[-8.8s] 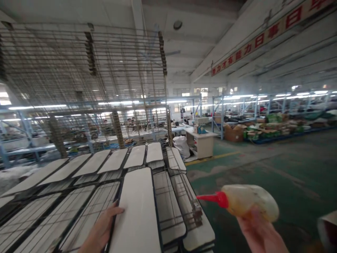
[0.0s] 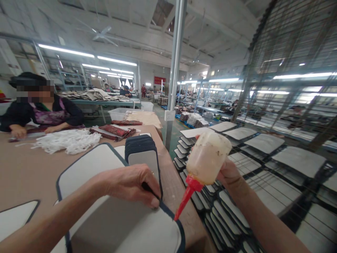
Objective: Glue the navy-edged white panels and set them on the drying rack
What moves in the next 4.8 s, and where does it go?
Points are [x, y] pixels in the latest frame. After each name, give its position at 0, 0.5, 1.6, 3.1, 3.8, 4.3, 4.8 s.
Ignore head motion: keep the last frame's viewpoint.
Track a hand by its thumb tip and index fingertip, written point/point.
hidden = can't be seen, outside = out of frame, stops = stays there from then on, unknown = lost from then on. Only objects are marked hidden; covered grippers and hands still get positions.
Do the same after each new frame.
glue squeeze bottle with red nozzle: [206, 160] [198, 162] [209, 161] [209, 170] [211, 168] [210, 164] [203, 159]
navy-edged white panel: [124, 228] [116, 233] [87, 218] [96, 215] [108, 204] [124, 193] [131, 188]
left hand: [160, 208]/[149, 218] [157, 209]/[147, 220] [143, 177]/[131, 188] [137, 164]/[127, 175] [130, 159]/[127, 168] [131, 156]/[129, 162] [132, 157]/[132, 163]
right hand: [218, 164]/[202, 140] [208, 162]/[193, 136] [216, 165]/[208, 142] [212, 174]/[206, 152] [212, 174]/[210, 155] [209, 170]/[219, 153] [202, 163]/[211, 148]

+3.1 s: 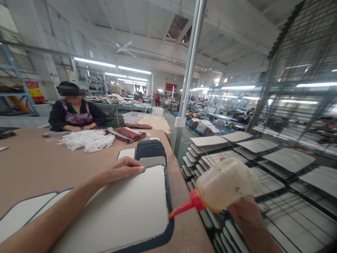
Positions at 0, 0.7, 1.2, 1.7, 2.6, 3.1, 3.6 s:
glue squeeze bottle with red nozzle: [224, 186] [226, 183] [224, 178] [217, 171] [204, 175] [201, 180] [198, 186]
navy-edged white panel: [108, 216] [118, 207] [133, 197] [140, 192] [136, 198] [134, 198] [129, 197]
left hand: [148, 169]/[137, 179] [142, 163]/[138, 172] [142, 160]/[140, 166] [143, 162]/[142, 167] [143, 160]/[142, 165] [140, 157]/[141, 161] [137, 152]/[136, 156]
right hand: [227, 191]/[220, 165] [227, 190]/[225, 168] [224, 185]/[235, 167] [216, 176]/[226, 161] [205, 180]/[211, 159] [204, 187]/[208, 166] [201, 194]/[202, 168]

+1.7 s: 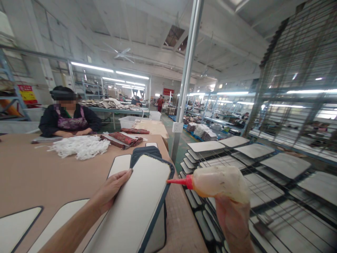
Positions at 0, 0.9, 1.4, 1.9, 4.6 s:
glue squeeze bottle with red nozzle: [217, 183] [204, 187] [201, 192] [197, 199] [194, 214]
navy-edged white panel: [134, 207] [131, 213] [128, 213] [123, 213] hidden
left hand: [139, 172]/[137, 178] [138, 169]/[138, 174] [136, 166]/[136, 170] [133, 161]/[131, 165] unknown
right hand: [217, 188]/[226, 171] [205, 193]/[211, 168] [204, 200]/[207, 176] [201, 210]/[202, 178] [188, 226]/[207, 199]

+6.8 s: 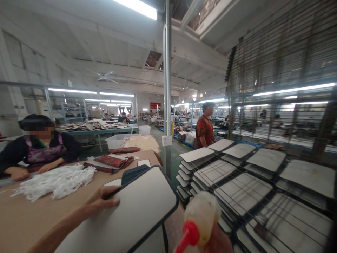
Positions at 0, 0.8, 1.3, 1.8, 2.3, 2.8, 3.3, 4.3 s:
glue squeeze bottle with red nozzle: hidden [211, 183] [217, 190] [214, 189] [208, 193] [201, 191] [193, 198] [196, 215]
navy-edged white panel: [121, 219] hidden hidden outside [115, 235] [119, 231] [122, 229] [123, 233]

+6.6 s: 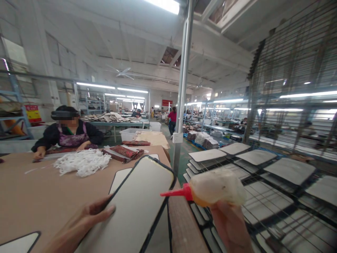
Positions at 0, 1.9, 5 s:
glue squeeze bottle with red nozzle: [214, 188] [238, 214] hidden
navy-edged white panel: hidden [174, 216] [226, 167]
right hand: [217, 195]/[218, 176] [235, 233]/[249, 209] unknown

